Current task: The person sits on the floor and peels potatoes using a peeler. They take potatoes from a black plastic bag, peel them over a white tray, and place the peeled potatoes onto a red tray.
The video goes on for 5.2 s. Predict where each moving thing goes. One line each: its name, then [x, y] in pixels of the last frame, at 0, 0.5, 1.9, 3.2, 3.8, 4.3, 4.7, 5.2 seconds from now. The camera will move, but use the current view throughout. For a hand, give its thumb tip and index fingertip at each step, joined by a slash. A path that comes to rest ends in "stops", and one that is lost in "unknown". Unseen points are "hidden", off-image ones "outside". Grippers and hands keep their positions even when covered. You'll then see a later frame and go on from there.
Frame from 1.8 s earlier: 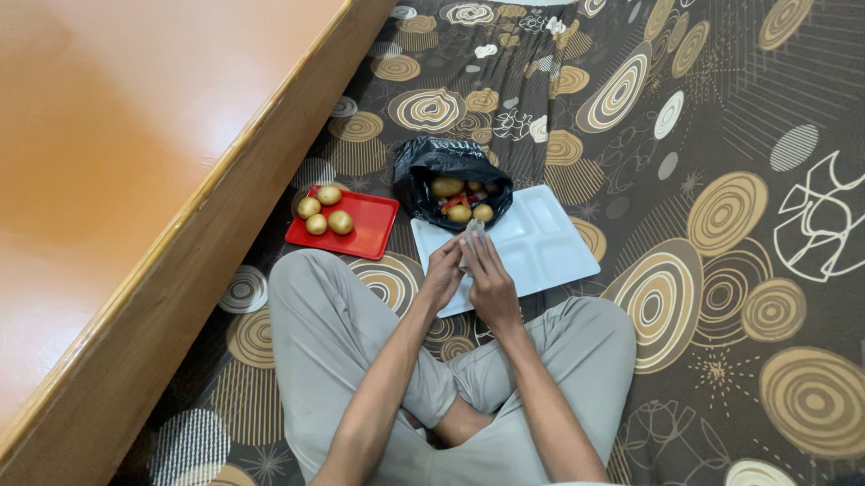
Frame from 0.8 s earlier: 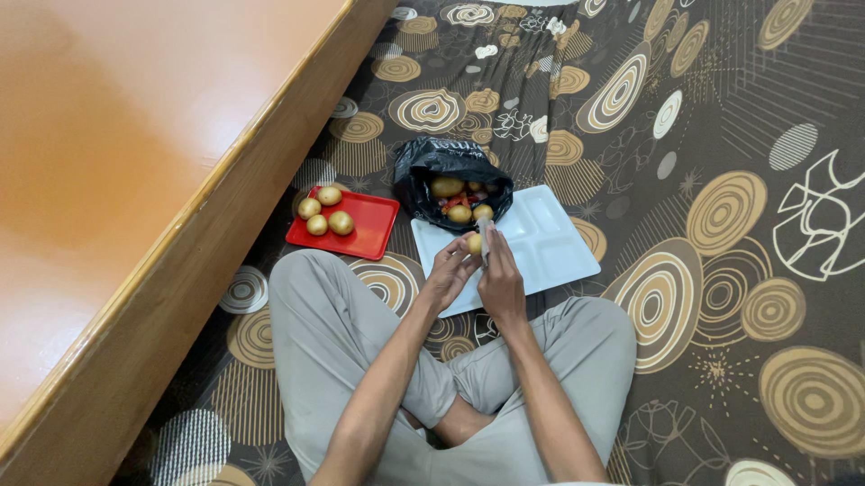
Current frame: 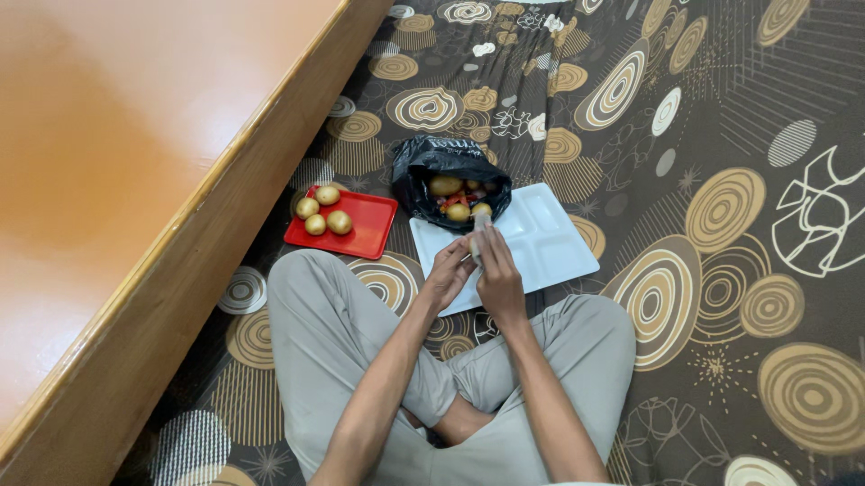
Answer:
right hand: [491, 267]/[481, 229] [496, 265]/[490, 227] [484, 267]/[477, 232] [496, 263]/[488, 225] [486, 268]/[476, 232] [484, 270]/[464, 236] stops

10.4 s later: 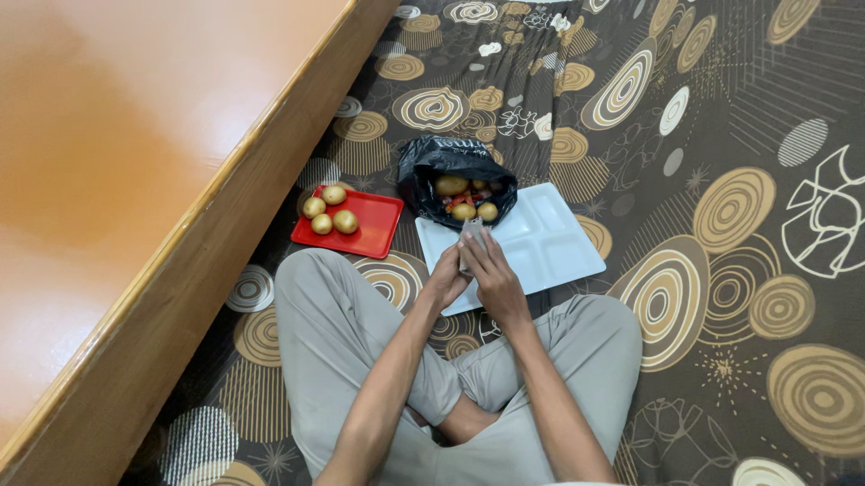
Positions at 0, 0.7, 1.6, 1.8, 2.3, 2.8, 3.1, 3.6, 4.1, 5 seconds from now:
small round potato: hidden [516, 213] hidden hidden [347, 212] stops
large oval potato: [450, 185] [450, 185] [450, 185] [450, 185] [542, 142] [491, 173] [447, 205] [469, 226] [466, 240] [459, 287]
grey wiping cloth: [472, 239] [528, 226] [547, 161] [530, 180] [559, 200] [524, 200] [527, 219] [476, 220] [471, 221] [468, 273]
left hand: [463, 242]/[477, 238] [502, 203]/[521, 208] [528, 130]/[528, 124] [510, 104]/[508, 99] [522, 160]/[540, 139] [494, 188]/[483, 154] [440, 196]/[454, 192] [452, 196]/[485, 201] [443, 203]/[485, 209] [432, 251]/[476, 262]
right hand: [487, 270]/[463, 240] [540, 252]/[533, 214] [565, 187]/[550, 147] [554, 207]/[531, 167] [576, 217]/[565, 183] [530, 212]/[526, 189] [535, 212]/[529, 205] [468, 235]/[476, 203] [467, 241]/[464, 216] [460, 294]/[459, 266]

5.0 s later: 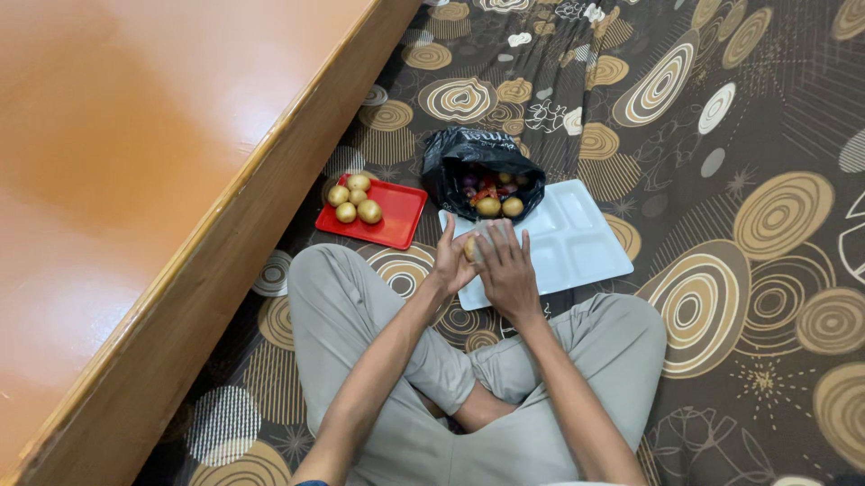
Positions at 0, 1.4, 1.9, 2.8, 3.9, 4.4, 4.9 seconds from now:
large oval potato: [474, 248] [478, 231] [501, 220] [481, 218] stops
grey wiping cloth: [487, 240] [490, 205] [480, 217] [493, 200] stops
left hand: [447, 213]/[495, 225] [430, 186]/[497, 191] [431, 191]/[498, 190] [435, 186]/[487, 184] [475, 219]/[473, 167] [462, 205]/[460, 161] [467, 218]/[460, 167]
right hand: [477, 262]/[477, 232] [477, 238]/[476, 208] [472, 252]/[466, 219] [474, 242]/[488, 195] [505, 229]/[489, 195] [495, 229]/[493, 193] [495, 226]/[494, 190]

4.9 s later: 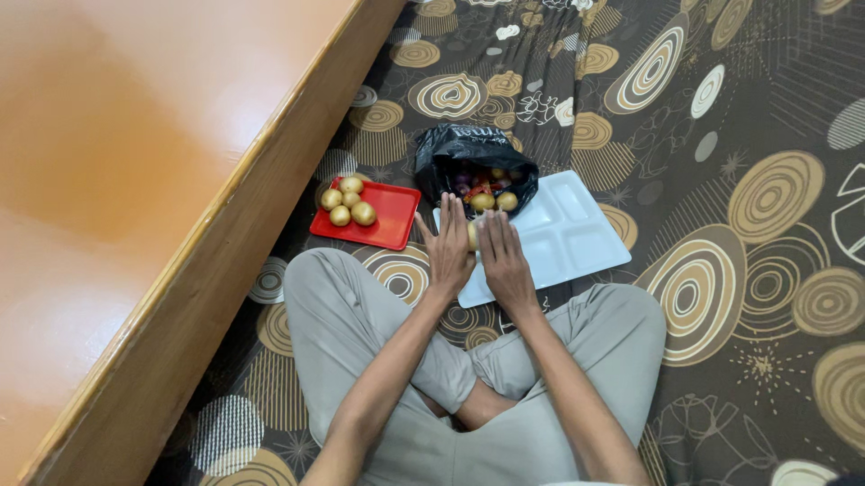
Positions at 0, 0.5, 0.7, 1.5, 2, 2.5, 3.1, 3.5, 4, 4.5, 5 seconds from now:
large oval potato: [474, 235] [475, 236] [475, 236] [472, 233] [467, 234] [470, 236] [471, 239] [480, 227] [458, 232] [518, 216] [482, 235]
grey wiping cloth: [485, 224] [477, 228] [488, 223] [482, 226] [480, 225] [491, 227] [490, 226] [458, 236] [474, 225] [535, 214] [493, 219]
left hand: [462, 246]/[454, 200] [466, 236]/[452, 199] [461, 241]/[454, 199] [461, 240]/[445, 204] [480, 254]/[483, 215] [436, 216]/[478, 214] [435, 216]/[480, 215] [428, 210]/[478, 206] [442, 210]/[467, 218] [507, 196]/[530, 197] [472, 219]/[489, 217]
right hand: [487, 252]/[485, 219] [485, 256]/[474, 226] [488, 256]/[483, 223] [485, 261]/[474, 229] [487, 254]/[478, 224] [492, 254]/[486, 220] [492, 252]/[485, 218] [469, 262]/[454, 233] [481, 259]/[469, 217] [534, 245]/[532, 200] [513, 253]/[494, 209]

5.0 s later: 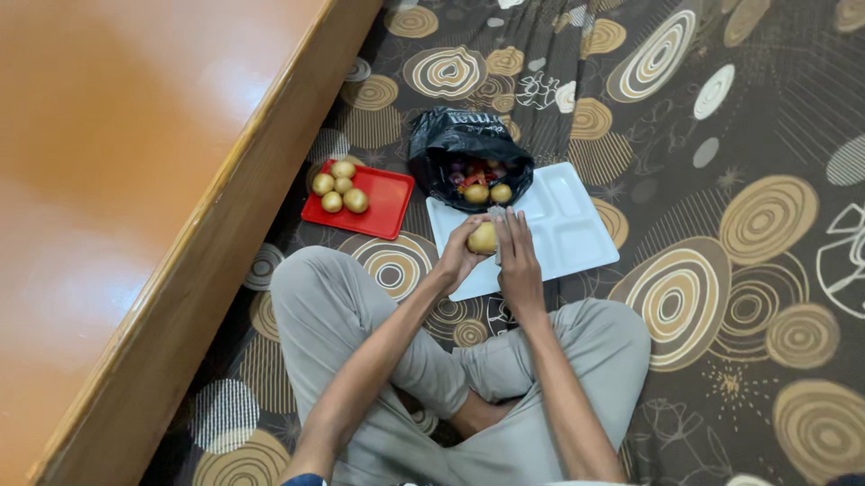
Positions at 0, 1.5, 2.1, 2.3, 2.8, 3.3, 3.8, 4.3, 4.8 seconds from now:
grey wiping cloth: [497, 224] [499, 218] [489, 220] [489, 229] [484, 221] [488, 224] [474, 230] stops
left hand: [475, 221]/[493, 219] [468, 214]/[489, 207] [454, 209]/[487, 209] [453, 210]/[487, 211] [452, 207]/[492, 211] [455, 210]/[493, 212] [451, 212]/[488, 219] stops
right hand: [516, 260]/[499, 215] [506, 252]/[495, 208] [491, 252]/[481, 219] [498, 247]/[492, 211] [485, 250]/[479, 217] [491, 256]/[481, 223] [487, 265]/[464, 233] [476, 264]/[459, 234] [480, 262]/[464, 232]

